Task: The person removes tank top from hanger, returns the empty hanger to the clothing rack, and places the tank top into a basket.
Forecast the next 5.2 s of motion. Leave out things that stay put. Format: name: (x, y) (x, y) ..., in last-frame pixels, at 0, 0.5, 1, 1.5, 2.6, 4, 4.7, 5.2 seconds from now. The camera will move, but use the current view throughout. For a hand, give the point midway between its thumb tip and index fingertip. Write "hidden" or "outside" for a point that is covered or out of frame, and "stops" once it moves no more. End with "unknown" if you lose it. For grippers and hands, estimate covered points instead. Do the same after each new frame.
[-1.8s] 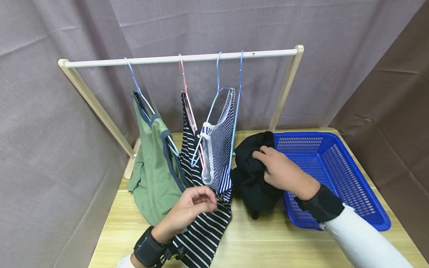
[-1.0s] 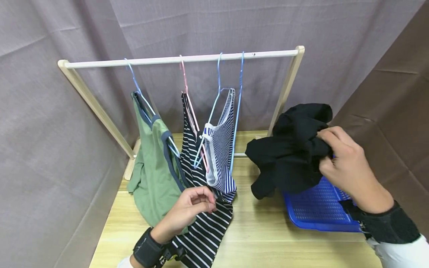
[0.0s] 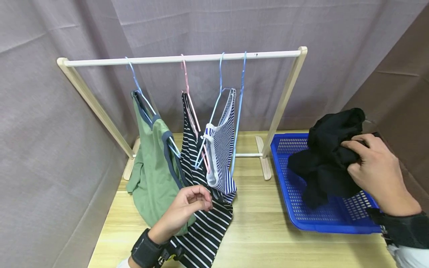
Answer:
black garment: (328, 158) (313, 175) (308, 185) (307, 188) (307, 188) (311, 189) (316, 181) (316, 181)
left hand: (216, 202) (216, 202) (215, 203) (216, 204) (214, 200) (208, 197) (206, 197) (203, 195)
right hand: (357, 149) (333, 161) (316, 172) (309, 181) (307, 181) (299, 168) (267, 183) (269, 183)

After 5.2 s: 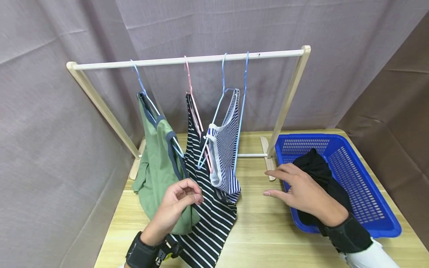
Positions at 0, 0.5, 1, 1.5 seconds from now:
left hand: (206, 194) (195, 183) (203, 139) (216, 106)
right hand: (273, 183) (273, 187) (274, 191) (275, 193)

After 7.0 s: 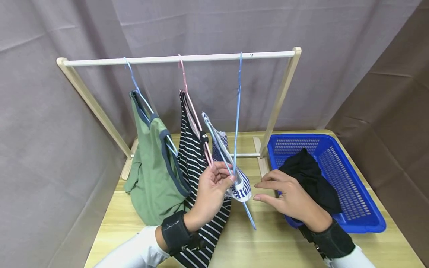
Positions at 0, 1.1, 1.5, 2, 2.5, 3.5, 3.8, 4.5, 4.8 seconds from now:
blue and white striped tank top: (231, 170) (234, 179) (235, 179) (232, 179) (233, 182) (239, 186) stops
left hand: (240, 172) (240, 166) (241, 165) (241, 164) (243, 162) (240, 159) (240, 159) (238, 168) (237, 171)
right hand: (262, 193) (259, 190) (255, 187) (244, 186) (247, 189) (264, 212) (266, 212) (256, 205) (257, 203)

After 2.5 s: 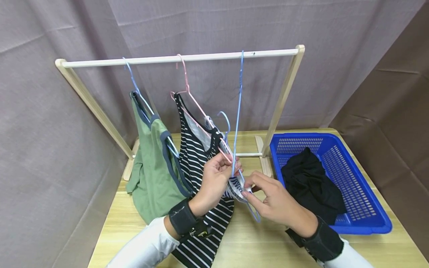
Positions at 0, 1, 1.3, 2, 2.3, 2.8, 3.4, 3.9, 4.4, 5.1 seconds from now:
blue and white striped tank top: (235, 184) (241, 188) (242, 186) (242, 185) (242, 186) (240, 180) (238, 178) (239, 177) (240, 170) (247, 164)
light blue hanger: (236, 167) (235, 164) (234, 165) (232, 173) (230, 177) (228, 183) (228, 190) (230, 190) (239, 191) (252, 190)
left hand: (245, 163) (242, 160) (242, 160) (240, 169) (239, 172) (237, 179) (236, 188) (239, 190) (249, 190) (262, 189)
right hand: (250, 190) (267, 214) (269, 214) (259, 206) (259, 205) (253, 171) (243, 139) (248, 137) (258, 132) (274, 132)

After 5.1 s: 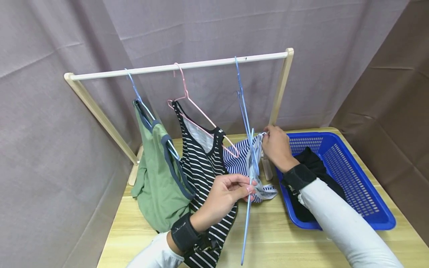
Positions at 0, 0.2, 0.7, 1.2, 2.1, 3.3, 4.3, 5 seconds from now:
blue and white striped tank top: (247, 165) (247, 166) (249, 174) (250, 176) stops
light blue hanger: (250, 188) (250, 189) (246, 191) (241, 191) (240, 199) (241, 198) (247, 154) (231, 119)
left hand: (260, 187) (259, 187) (255, 189) (252, 191) (251, 199) (251, 197) (256, 148) (240, 107)
right hand: (272, 133) (272, 134) (263, 156) (268, 169) stops

